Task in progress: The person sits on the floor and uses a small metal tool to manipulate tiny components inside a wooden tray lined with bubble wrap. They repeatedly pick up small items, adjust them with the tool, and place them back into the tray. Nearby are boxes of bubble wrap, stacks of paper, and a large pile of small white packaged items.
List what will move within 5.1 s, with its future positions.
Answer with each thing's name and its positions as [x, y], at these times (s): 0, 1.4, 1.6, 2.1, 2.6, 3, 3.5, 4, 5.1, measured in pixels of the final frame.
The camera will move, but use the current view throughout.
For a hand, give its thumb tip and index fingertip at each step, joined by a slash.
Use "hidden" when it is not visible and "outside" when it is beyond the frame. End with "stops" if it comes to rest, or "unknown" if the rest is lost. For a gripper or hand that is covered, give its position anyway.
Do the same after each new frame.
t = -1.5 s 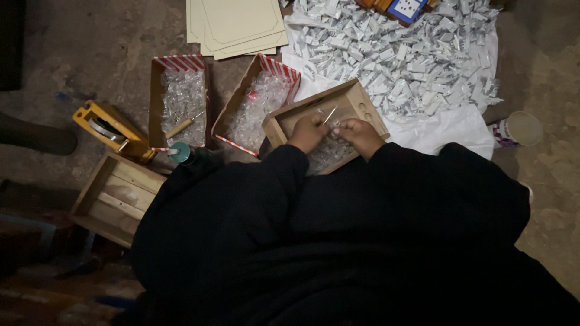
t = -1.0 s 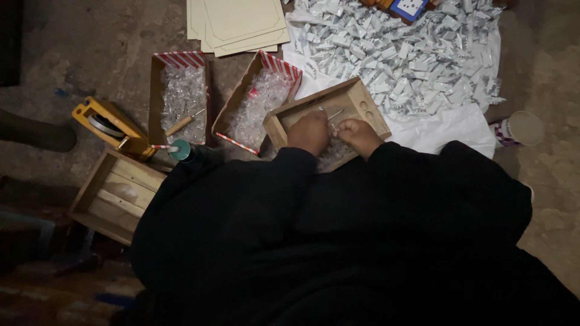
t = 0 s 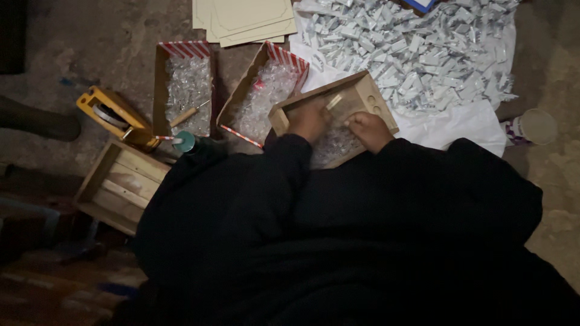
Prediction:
small metal screwdriver: [332, 103] hidden [337, 119] [342, 111] [342, 105] [338, 100] [341, 105] [351, 115] hidden
small clear plastic component: hidden hidden [340, 129] [347, 121] [346, 119] [348, 117] [345, 119] [347, 126] [350, 116]
left hand: [329, 109]/[328, 103] [324, 137]/[321, 134] [334, 129]/[332, 126] [340, 121]/[337, 119] [338, 117]/[334, 119] [335, 114]/[332, 119] [342, 117]/[337, 119] [345, 123]/[342, 121] [350, 122]/[345, 117]
right hand: [347, 124]/[347, 128] [349, 144]/[354, 144] [340, 137]/[343, 133] [348, 126]/[349, 126] [348, 121]/[347, 119] [352, 118]/[352, 122] [348, 117]/[347, 119] [349, 126]/[346, 126] [352, 114]/[353, 103]

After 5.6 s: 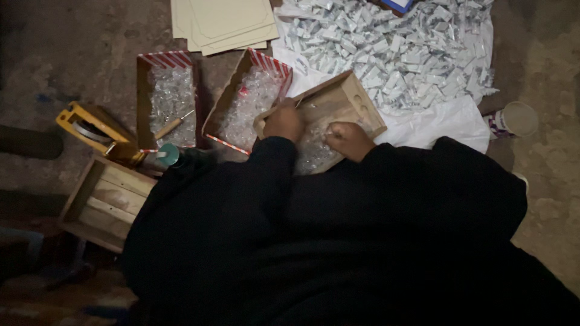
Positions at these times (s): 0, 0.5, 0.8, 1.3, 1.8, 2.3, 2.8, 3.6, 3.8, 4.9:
small metal screwdriver: [297, 105] [319, 114] [324, 113] [321, 112] [319, 114] [312, 109] [318, 110] [327, 112] stops
small clear plastic component: [326, 135] [332, 123] [331, 125] [330, 122] [334, 123] hidden hidden hidden hidden hidden
left hand: [301, 110]/[296, 109] [324, 123]/[320, 122] [324, 124]/[322, 124] [320, 122]/[317, 121] [317, 121]/[315, 118] [311, 114]/[308, 110] [232, 108]/[227, 99] [321, 137]/[319, 140] [334, 124]/[325, 127] [329, 122]/[325, 126]
right hand: [326, 140]/[331, 142] [332, 130]/[333, 129] [331, 134]/[332, 132] [336, 127]/[334, 130] [335, 127]/[339, 127] [331, 131]/[331, 129] [333, 129]/[332, 122] [352, 112]/[353, 103] [336, 123]/[336, 121] [339, 121]/[335, 124]

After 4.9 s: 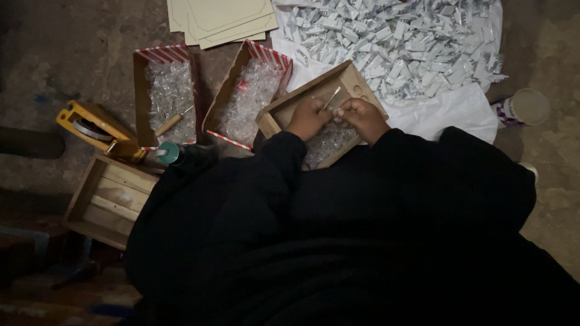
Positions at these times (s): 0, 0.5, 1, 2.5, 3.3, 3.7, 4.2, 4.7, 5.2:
small clear plastic component: [335, 114] [336, 114] [338, 114] [335, 115] [333, 117] [332, 117] [337, 98] [329, 99] [337, 105]
left hand: [331, 114]/[327, 118] [334, 112]/[324, 116] [335, 115]/[331, 113] [331, 124]/[330, 123] [316, 110]/[313, 110] [331, 118]/[327, 112] [330, 107]/[328, 111] [331, 108]/[324, 107] [320, 112]/[319, 107]
right hand: [341, 112]/[338, 115] [341, 115]/[337, 113] [339, 117]/[339, 122] [338, 114]/[336, 113] [328, 126]/[329, 126] [335, 126]/[335, 121] [337, 109]/[338, 107] [327, 119]/[331, 124] [336, 107]/[338, 105]

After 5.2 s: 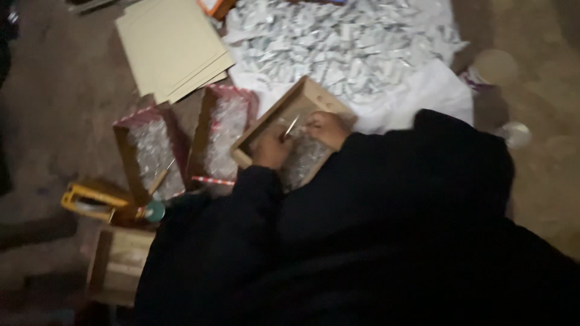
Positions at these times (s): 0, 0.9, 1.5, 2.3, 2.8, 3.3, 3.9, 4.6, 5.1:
small metal screwdriver: [290, 128] hidden hidden [278, 126] [285, 130] [284, 129] hidden hidden hidden
small clear plastic component: hidden hidden hidden [290, 141] [293, 138] [296, 134] [300, 129] [292, 131] [289, 131]
left hand: [290, 140]/[288, 135] [211, 125]/[211, 125] [289, 142]/[287, 145] [281, 140]/[280, 139] [287, 146]/[281, 146] [283, 142]/[279, 138] [287, 145]/[287, 143] [286, 139]/[282, 137] [282, 138]/[280, 137]
right hand: [305, 129]/[307, 127] [304, 139]/[302, 130] [308, 119]/[305, 109] [294, 144]/[291, 140] [296, 144]/[293, 141] [300, 135]/[299, 136] [302, 125]/[302, 127] [298, 130]/[299, 133] [293, 134]/[293, 136]

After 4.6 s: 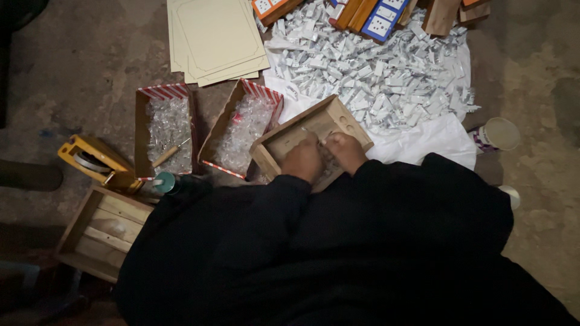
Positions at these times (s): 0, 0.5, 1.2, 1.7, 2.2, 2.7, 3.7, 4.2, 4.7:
small clear plastic component: [323, 142] [321, 142] [323, 146] [323, 155] [323, 149] [325, 146] [326, 148] hidden hidden
left hand: [319, 148]/[314, 144] [314, 146]/[311, 144] [319, 147]/[309, 143] [323, 152]/[322, 144] [316, 147]/[314, 148] [320, 149]/[314, 149] [316, 150]/[314, 144] [270, 124]/[266, 118] [235, 130]/[233, 126]
right hand: [327, 143]/[326, 146] [323, 145]/[322, 148] [324, 147]/[328, 153] [324, 163]/[325, 163] [326, 152]/[325, 150] [329, 147]/[328, 151] [328, 149]/[329, 150] [329, 152]/[326, 148] [329, 159]/[331, 156]

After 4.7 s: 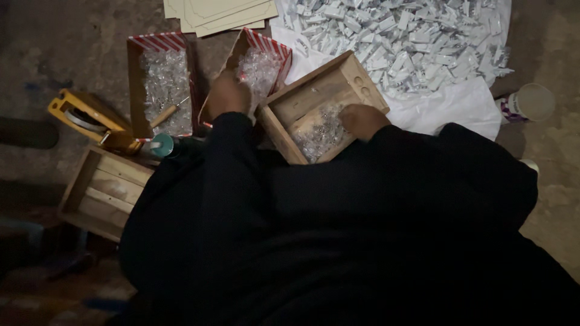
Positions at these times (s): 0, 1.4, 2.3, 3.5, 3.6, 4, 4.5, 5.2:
left hand: [239, 85]/[237, 80] [331, 108]/[327, 108] [335, 109]/[335, 90] [330, 114]/[330, 112] [331, 114]/[331, 113] [338, 109]/[332, 101] [330, 107]/[324, 104] [335, 106]/[331, 102]
right hand: [341, 120]/[343, 117] [340, 108]/[340, 94] [340, 108]/[338, 110] [350, 103]/[348, 101] [346, 107]/[344, 105] [340, 99]/[340, 107] [339, 109]/[344, 112] [340, 116]/[341, 116]

